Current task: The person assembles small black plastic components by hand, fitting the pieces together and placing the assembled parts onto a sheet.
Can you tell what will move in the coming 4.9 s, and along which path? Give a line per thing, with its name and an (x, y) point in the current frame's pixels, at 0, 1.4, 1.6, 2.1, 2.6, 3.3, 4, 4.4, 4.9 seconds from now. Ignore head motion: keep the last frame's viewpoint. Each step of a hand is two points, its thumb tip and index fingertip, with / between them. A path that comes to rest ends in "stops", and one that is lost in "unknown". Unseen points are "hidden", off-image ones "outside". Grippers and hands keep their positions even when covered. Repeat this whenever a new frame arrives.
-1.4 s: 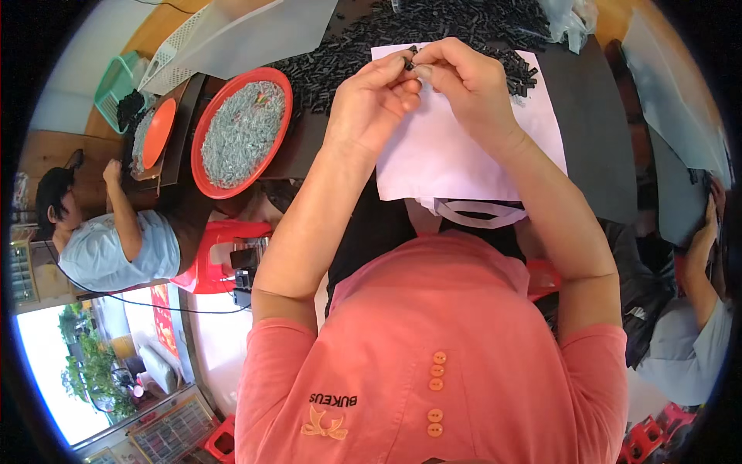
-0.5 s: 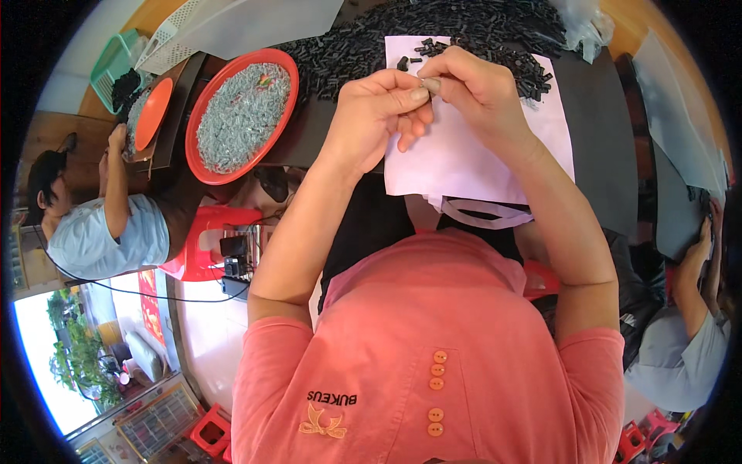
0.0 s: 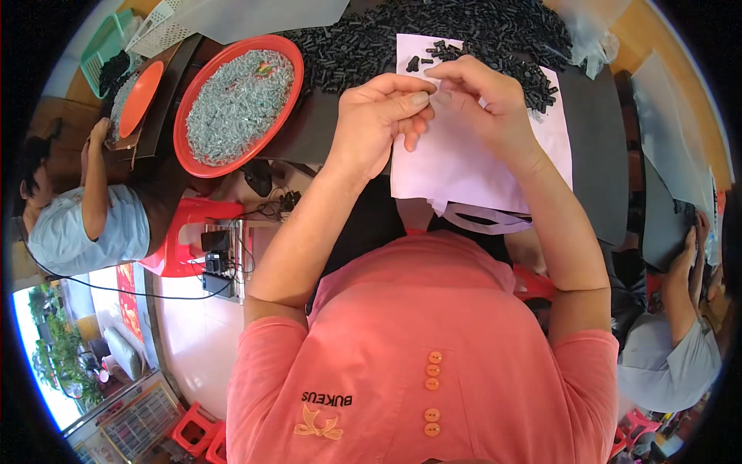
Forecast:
small black plastic clip piece: (430, 94) (424, 90) (422, 89) (421, 90) (419, 92) (421, 97) (415, 90) (423, 96) (430, 107)
small black plastic clip piece: hidden (432, 71) (421, 81) (423, 84) (418, 85) (422, 90) (418, 88) (423, 91) (432, 104)
left hand: (423, 94)/(429, 92) (424, 97)/(427, 90) (421, 93)/(423, 88) (419, 94)/(421, 92) (416, 95)/(420, 91) (421, 102)/(424, 96) (411, 96)/(415, 92) (419, 98)/(423, 102) (423, 102)/(431, 108)
right hand: (447, 98)/(431, 81) (439, 73)/(433, 69) (429, 81)/(420, 78) (430, 79)/(419, 77) (425, 86)/(417, 82) (426, 89)/(428, 80) (422, 101)/(425, 89) (420, 105)/(428, 85) (418, 117)/(436, 107)

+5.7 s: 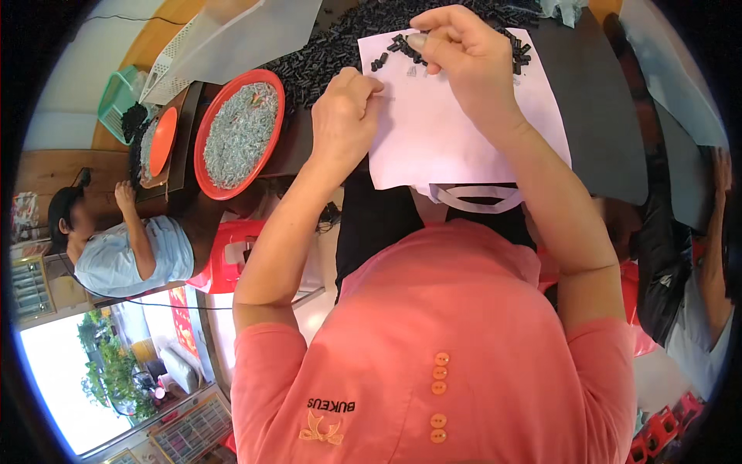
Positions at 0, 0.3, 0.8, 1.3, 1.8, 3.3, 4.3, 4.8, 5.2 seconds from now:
small black plastic clip piece: hidden hidden hidden hidden (398, 46) (394, 96) (387, 86) stops
small black plastic clip piece: hidden hidden hidden hidden hidden hidden (392, 56) (386, 78) (390, 76)
tiny metal spring: (379, 94) (386, 83) (398, 65) (416, 37) (419, 30) (390, 92) hidden hidden hidden
left hand: (378, 96)/(378, 89) (387, 94)/(384, 90) (383, 83)/(378, 80) (369, 46)/(362, 47) (394, 56)/(388, 53) (395, 98)/(393, 93) (389, 92)/(390, 88) (384, 94)/(387, 91) (384, 96)/(385, 90)
right hand: (416, 41)/(417, 27) (415, 46)/(415, 35) (402, 68)/(406, 69) (418, 41)/(418, 48) (424, 31)/(422, 38) (396, 89)/(404, 92) (405, 56)/(399, 47) (391, 73)/(389, 73) (394, 76)/(385, 75)

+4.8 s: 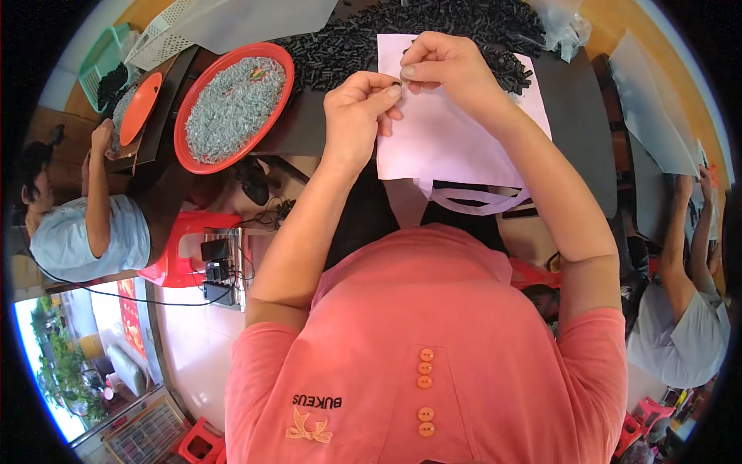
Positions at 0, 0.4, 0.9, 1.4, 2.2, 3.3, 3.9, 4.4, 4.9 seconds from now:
small black plastic clip piece: (402, 74) (406, 74) (405, 89) (398, 89) (397, 87) (394, 77) (399, 76) (397, 79) hidden
left hand: (396, 89)/(398, 87) (395, 91)/(396, 86) (400, 98)/(401, 91) (398, 97)/(397, 92) (396, 94)/(394, 90) (388, 86)/(391, 84) (396, 84)/(400, 86) (394, 84)/(397, 88) (402, 95)/(405, 101)
right hand: (408, 70)/(405, 70) (411, 74)/(400, 71) (410, 88)/(404, 81) (404, 80)/(398, 70) (404, 80)/(403, 86) (410, 79)/(403, 75) (402, 92)/(412, 76) (394, 100)/(405, 83) (395, 112)/(416, 101)

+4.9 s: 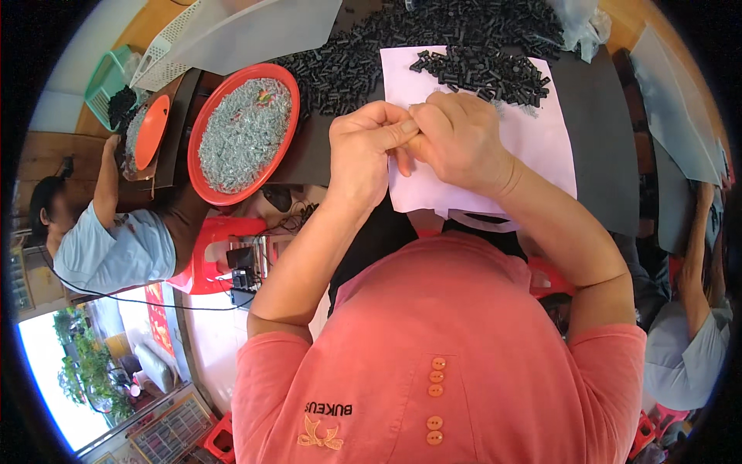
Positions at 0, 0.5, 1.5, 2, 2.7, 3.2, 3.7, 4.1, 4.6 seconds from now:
tiny metal spring: hidden (413, 107) (425, 82) (471, 42) (466, 46) (459, 51) (432, 78) (429, 75) hidden
left hand: (412, 119)/(416, 126) outside (413, 81)/(421, 88) (421, 63)/(420, 53) (414, 67)/(412, 61) (415, 93)/(413, 84) (432, 98)/(429, 92) (425, 87)/(424, 79) (411, 89)/(418, 82)
right hand: (406, 137)/(427, 126) (449, 59)/(460, 37) (432, 88)/(423, 80) (474, 47)/(471, 42) (469, 53)/(467, 46) (463, 56)/(460, 53) (436, 83)/(436, 77) (441, 78)/(438, 72) (438, 83)/(431, 76)

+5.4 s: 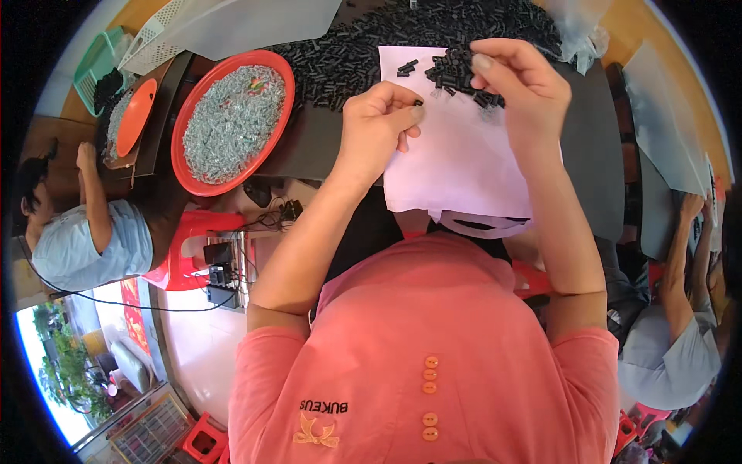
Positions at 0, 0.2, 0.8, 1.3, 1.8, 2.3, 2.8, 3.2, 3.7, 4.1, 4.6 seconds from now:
small black plastic clip piece: (417, 103) (420, 104) (422, 105) (413, 99) (394, 88) (384, 84) (386, 85) (388, 86) (392, 88) (404, 95) (409, 101)
small black plastic clip piece: hidden hidden (413, 61) (410, 83) (411, 116) (411, 112) (410, 108) (415, 107) (421, 105) (418, 87) (417, 98)
left hand: (420, 108)/(421, 103) (422, 115)/(421, 111) (422, 114)/(422, 111) (416, 104)/(416, 100) (395, 95)/(399, 90) (381, 88)/(387, 84) (382, 90)/(389, 83) (385, 92)/(389, 87) (390, 93)/(394, 87) (401, 101)/(404, 95) (410, 108)/(408, 103)
right hand: (478, 61)/(475, 47) (461, 67)/(457, 54) (421, 60)/(415, 57) (418, 86)/(416, 77) (422, 85)/(418, 78) (415, 113)/(406, 110) (414, 108)/(411, 101) (420, 108)/(417, 100) (435, 107)/(424, 96) (425, 90)/(420, 82) (422, 90)/(413, 85)

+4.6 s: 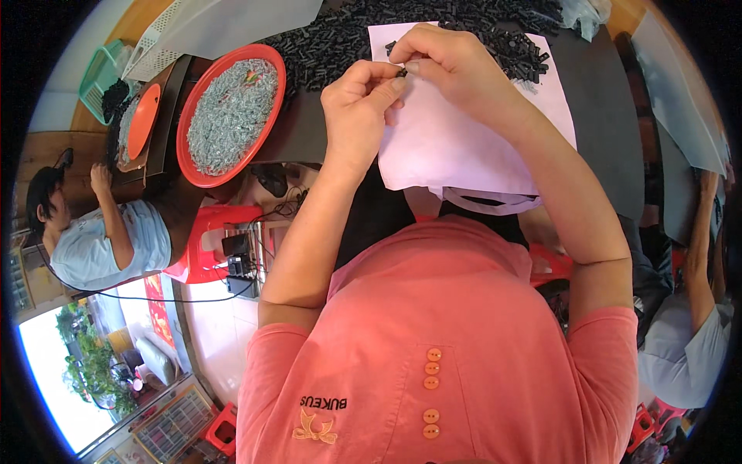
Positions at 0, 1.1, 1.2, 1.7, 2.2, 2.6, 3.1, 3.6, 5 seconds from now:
pink fabric tote bag: (473, 111) (473, 111) (473, 111) (473, 111) (473, 111) (473, 111) (475, 107) (479, 88) (480, 89)
small black plastic clip piece: (400, 74) (392, 69) (392, 69) (399, 72) (399, 53) hidden hidden hidden hidden
small black plastic clip piece: (405, 70) (392, 64) (391, 63) (395, 65) (397, 48) hidden hidden hidden hidden
left hand: (401, 81)/(399, 76) (388, 74)/(391, 70) (390, 74)/(392, 70) (396, 77)/(401, 78) (389, 53)/(400, 60) outside (441, 101)/(445, 80) (438, 71)/(438, 56) (419, 53)/(418, 54)
right hand: (411, 62)/(401, 57) (408, 58)/(402, 50) (406, 61)/(401, 54) (400, 83)/(407, 67) (391, 74)/(401, 50) outside outside outside (464, 34)/(462, 22)

